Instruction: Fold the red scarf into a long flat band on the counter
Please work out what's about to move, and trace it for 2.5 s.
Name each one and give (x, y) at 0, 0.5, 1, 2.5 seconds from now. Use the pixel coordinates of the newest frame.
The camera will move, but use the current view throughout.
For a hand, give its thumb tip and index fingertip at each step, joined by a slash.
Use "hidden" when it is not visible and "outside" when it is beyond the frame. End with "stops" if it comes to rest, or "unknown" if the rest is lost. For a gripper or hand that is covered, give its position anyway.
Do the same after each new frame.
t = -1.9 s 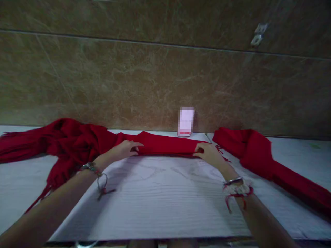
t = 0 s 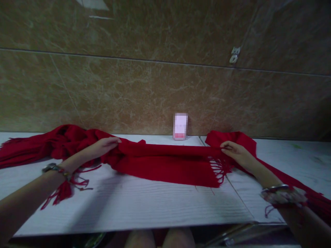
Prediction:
red fringed scarf: (145, 160) (146, 163) (148, 177) (148, 174)
left hand: (120, 143)/(121, 147) (129, 127)/(132, 129) (148, 151)/(149, 144) (154, 160)/(157, 151)
right hand: (219, 150)/(220, 150) (204, 132)/(201, 132) (188, 163)/(186, 155) (186, 160)/(185, 152)

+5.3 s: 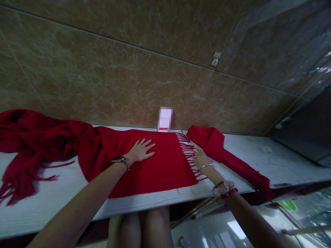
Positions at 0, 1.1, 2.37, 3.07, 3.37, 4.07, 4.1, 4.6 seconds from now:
right hand: (187, 156)/(184, 150) (203, 165)/(199, 164) unknown

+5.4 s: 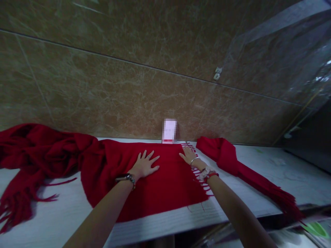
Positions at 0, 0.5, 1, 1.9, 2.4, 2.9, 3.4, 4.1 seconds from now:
right hand: (179, 155)/(182, 148) (185, 167)/(182, 157) (189, 170)/(188, 160) (188, 170)/(191, 161) (197, 167)/(198, 163) unknown

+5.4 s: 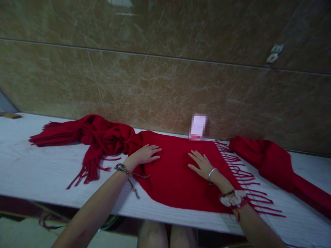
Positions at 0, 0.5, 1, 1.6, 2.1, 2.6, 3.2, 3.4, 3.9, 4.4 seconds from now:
red fringed scarf: (160, 165) (159, 164) (160, 165) (158, 161) (162, 158) (162, 157) (164, 152) (164, 155) (168, 159) (173, 156)
left hand: (160, 157)/(162, 150) (158, 155)/(160, 149) (123, 139)/(123, 135) (107, 147)/(114, 137) (127, 149)/(132, 142) (119, 120)/(126, 117) (140, 142)/(150, 140) (155, 143)/(162, 139) (175, 141)/(176, 140) (180, 139)/(184, 137)

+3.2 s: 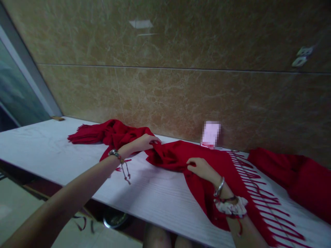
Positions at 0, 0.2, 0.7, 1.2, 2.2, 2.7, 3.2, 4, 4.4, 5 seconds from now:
red fringed scarf: (173, 157) (173, 161) (177, 165) (182, 162) (181, 146) (180, 150) (179, 152) (178, 151) (181, 153) (182, 152)
left hand: (151, 146)/(161, 144) (165, 148)/(172, 144) (185, 148)/(186, 147) (191, 146)/(194, 144) (160, 123)/(164, 119) (162, 125)/(165, 122) unknown
right hand: (189, 166)/(185, 168) (186, 158)/(183, 153) (194, 152)/(191, 152) (202, 147)/(199, 147) (224, 147)/(221, 146) unknown

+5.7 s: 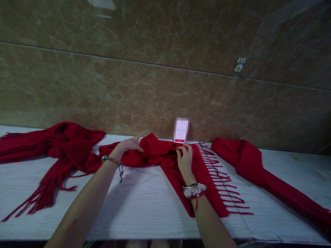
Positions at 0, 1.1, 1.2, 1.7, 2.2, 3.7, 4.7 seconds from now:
right hand: (179, 150)/(176, 150) (182, 149)/(179, 150) (183, 149)/(180, 149) (174, 152)/(173, 149) (181, 149)/(178, 150) (172, 152)/(173, 150) (180, 150)/(179, 152)

